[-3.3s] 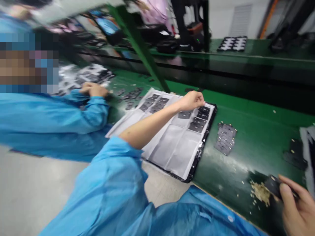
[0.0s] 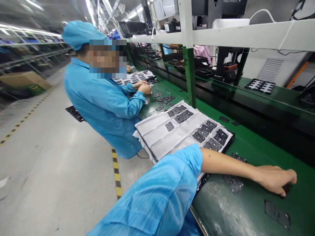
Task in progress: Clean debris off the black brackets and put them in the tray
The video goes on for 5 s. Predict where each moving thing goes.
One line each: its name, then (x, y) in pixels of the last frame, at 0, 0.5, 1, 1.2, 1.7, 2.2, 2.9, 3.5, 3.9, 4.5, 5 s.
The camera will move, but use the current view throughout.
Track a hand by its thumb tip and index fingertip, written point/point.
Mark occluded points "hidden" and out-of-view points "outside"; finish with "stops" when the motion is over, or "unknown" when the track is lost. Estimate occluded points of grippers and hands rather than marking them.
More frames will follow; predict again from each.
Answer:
black bracket with yellow dots: (286, 189) (289, 200) (292, 216) (297, 222) outside outside outside outside outside outside outside

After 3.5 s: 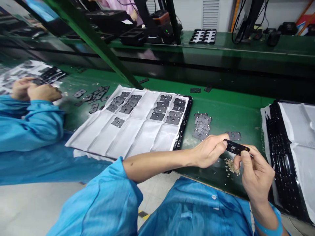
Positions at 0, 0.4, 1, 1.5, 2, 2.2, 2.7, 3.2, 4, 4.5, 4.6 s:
black bracket with yellow dots: (237, 148) (238, 148) (238, 150) (239, 150) (244, 150) (242, 149) (247, 149) (244, 150) (240, 149) (236, 149) (235, 150)
left hand: (229, 142)/(222, 151) (227, 144)/(223, 151) (229, 146)/(225, 152) (231, 146)/(227, 152) (231, 150)/(235, 149) (226, 150)/(236, 151) (231, 153)/(238, 149) (235, 145)/(240, 147) (235, 145)/(240, 148) (233, 144)/(236, 150) (233, 144)/(234, 152)
right hand: (243, 150)/(236, 150) (244, 150)/(237, 151) (245, 153)/(238, 154) (246, 154)/(239, 154) (252, 153)/(247, 152) (250, 153)/(246, 152) (255, 153)/(251, 153) (250, 155)/(246, 154) (246, 154)/(243, 154) (243, 153)/(238, 152) (242, 153)/(239, 149)

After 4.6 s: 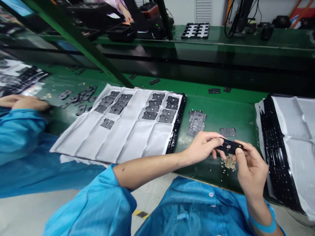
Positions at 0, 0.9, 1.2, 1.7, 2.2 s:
black bracket with yellow dots: (229, 146) (228, 150) (228, 152) (225, 153) (225, 154)
left hand: (227, 141)/(229, 148) (224, 148)/(226, 158) (222, 151)/(222, 164) (225, 151)/(224, 158) (221, 153)/(222, 159)

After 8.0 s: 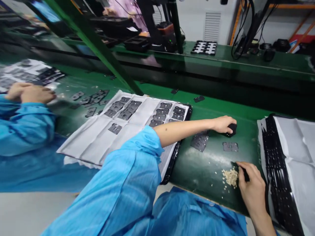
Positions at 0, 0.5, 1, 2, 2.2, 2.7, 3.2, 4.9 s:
flat black bracket: (230, 130) (239, 145) stops
flat black bracket: (232, 128) (238, 136) stops
black bracket with cutouts: hidden (200, 145) (205, 153) outside outside outside outside hidden
left hand: (231, 133)/(232, 132) (213, 139)/(216, 134) (200, 155)/(201, 153) outside outside outside outside (275, 135)/(285, 133)
right hand: (241, 169)/(236, 165) (242, 178)/(239, 173) (218, 165)/(218, 156) outside/(311, 228) outside unknown

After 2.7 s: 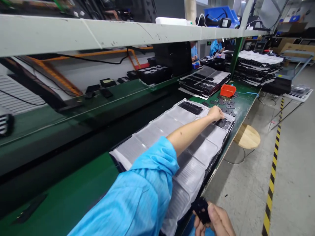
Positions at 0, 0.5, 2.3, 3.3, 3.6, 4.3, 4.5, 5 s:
black bracket with cutouts: (209, 201) (220, 187) hidden hidden hidden hidden hidden hidden
stack of black brackets: outside outside outside outside outside (206, 204) (213, 198) (220, 180)
black bracket with cutouts: hidden hidden hidden hidden hidden (206, 123) (217, 118) (218, 121)
left hand: (224, 119)/(222, 117) (225, 117)/(222, 120) (117, 172)/(112, 167) outside outside (207, 120)/(207, 120) (220, 117)/(219, 114) (219, 116)/(219, 113)

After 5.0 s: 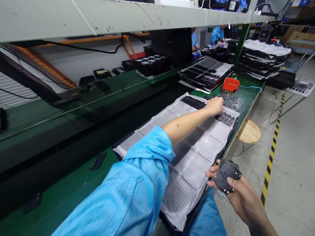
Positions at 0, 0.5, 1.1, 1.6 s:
stack of black brackets: (226, 176) (231, 155) (228, 159) (231, 156)
black bracket with cutouts: hidden (229, 144) (219, 112) (218, 115)
left hand: (222, 112)/(223, 108) (228, 149)/(221, 146) (221, 113)/(216, 110) (235, 119)/(226, 118)
right hand: (228, 175)/(219, 163) (229, 150)/(226, 145) (227, 158)/(221, 153) (229, 152)/(223, 149)

